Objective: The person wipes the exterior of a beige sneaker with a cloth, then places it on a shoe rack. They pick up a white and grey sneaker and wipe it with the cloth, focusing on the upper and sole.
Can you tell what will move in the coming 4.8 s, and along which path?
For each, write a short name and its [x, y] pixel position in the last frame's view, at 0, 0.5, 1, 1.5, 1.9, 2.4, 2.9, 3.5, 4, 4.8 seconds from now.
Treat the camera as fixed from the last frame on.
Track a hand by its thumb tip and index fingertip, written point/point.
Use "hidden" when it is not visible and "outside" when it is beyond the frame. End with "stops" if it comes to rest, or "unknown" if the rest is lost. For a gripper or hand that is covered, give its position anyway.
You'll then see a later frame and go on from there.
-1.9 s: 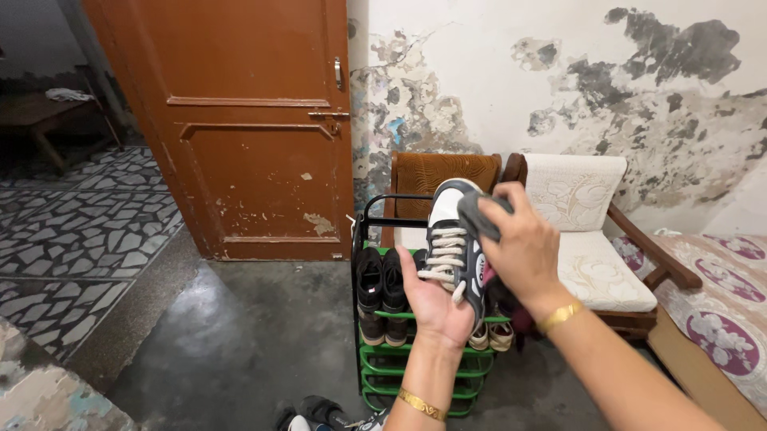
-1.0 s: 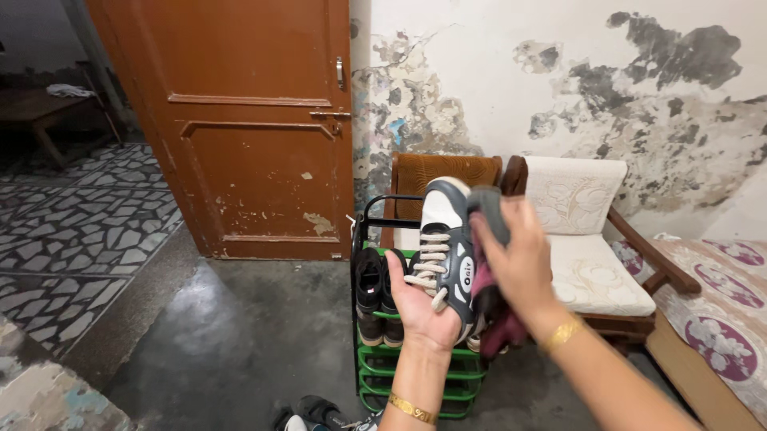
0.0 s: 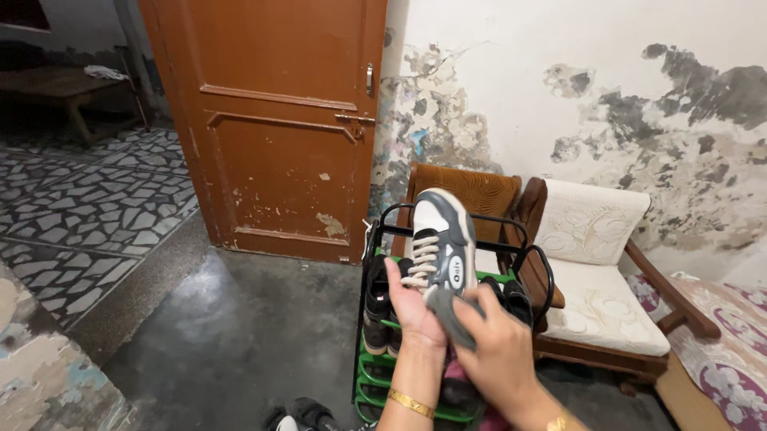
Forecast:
white and grey sneaker: [441, 249] [427, 244] [421, 242] [368, 218] [391, 225] [404, 225] [424, 251] [466, 272] [456, 280] [449, 295]
grey and maroon cloth: [455, 329] [463, 236] [448, 216] [372, 300] [432, 189] [461, 242] [479, 271] [497, 296] [538, 255] [509, 282]
left hand: [387, 255]/[433, 239] [378, 241]/[419, 225] [374, 232]/[417, 222] [313, 225]/[362, 206] [338, 219]/[388, 211] [338, 215]/[400, 209] [379, 224]/[435, 235] [506, 295]/[469, 199] [528, 257]/[497, 207] [485, 277]/[456, 237]
right hand: [453, 331]/[449, 301] [450, 212]/[466, 203] [434, 176]/[441, 155] [369, 290]/[372, 265] [392, 120]/[408, 108] [462, 171]/[465, 160] [452, 251]/[472, 183] [498, 288]/[499, 229] [514, 224]/[522, 210] [461, 226]/[469, 221]

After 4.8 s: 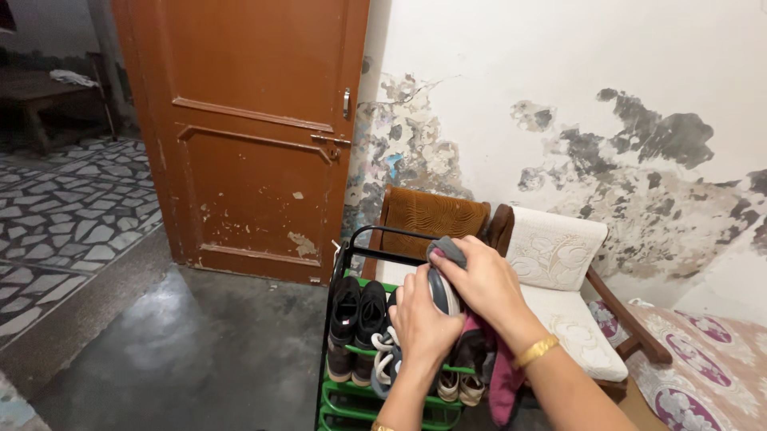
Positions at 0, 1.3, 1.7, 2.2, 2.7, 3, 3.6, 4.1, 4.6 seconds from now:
white and grey sneaker: [419, 323] [397, 330] [375, 318] [363, 317] [364, 332] [359, 330] [361, 324] [368, 331] [389, 328]
grey and maroon cloth: [477, 314] [462, 301] [429, 289] [411, 266] [421, 277] [414, 284] [432, 305] [433, 302] [463, 299]
left hand: [456, 307]/[430, 265] [446, 297]/[421, 261] [420, 271]/[400, 247] [411, 269]/[390, 243] [426, 297]/[398, 261] [415, 279]/[392, 253] [428, 285]/[401, 251] [427, 301]/[410, 259] [456, 299]/[421, 262]
right hand: [433, 255]/[442, 250] [428, 252]/[432, 238] [425, 291]/[426, 268] [409, 268]/[408, 243] [404, 253]/[409, 236] [416, 286]/[415, 262] [428, 301]/[431, 275] [421, 283]/[428, 262] [417, 255]/[425, 245]

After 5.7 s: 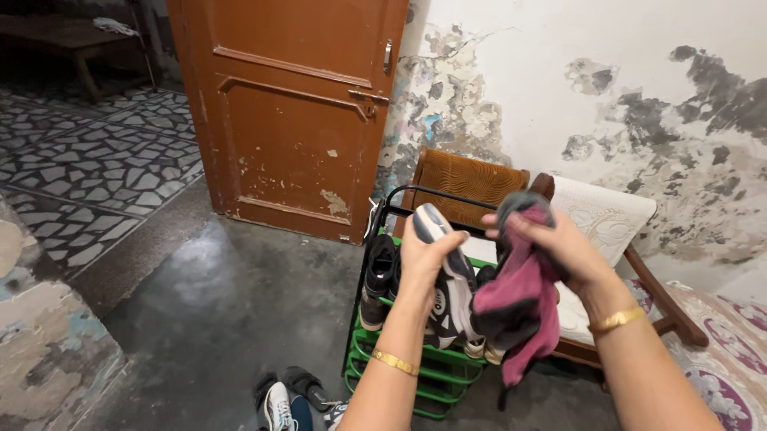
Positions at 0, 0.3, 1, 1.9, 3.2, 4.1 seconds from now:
white and grey sneaker: [453, 278] [459, 261] [505, 245] [470, 237] [483, 236] [460, 240]
grey and maroon cloth: [520, 281] [514, 302] [518, 315] [511, 240] [531, 219] [495, 206]
left hand: [465, 234]/[439, 213] [431, 205]/[419, 194] [459, 252]/[472, 249] [435, 234]/[471, 226] [414, 223]/[478, 215] [397, 233]/[452, 217]
right hand: [515, 220]/[503, 213] [485, 266]/[484, 240] [531, 280]/[524, 249] [508, 243]/[505, 213] [528, 175]/[539, 166] [491, 194]/[497, 175]

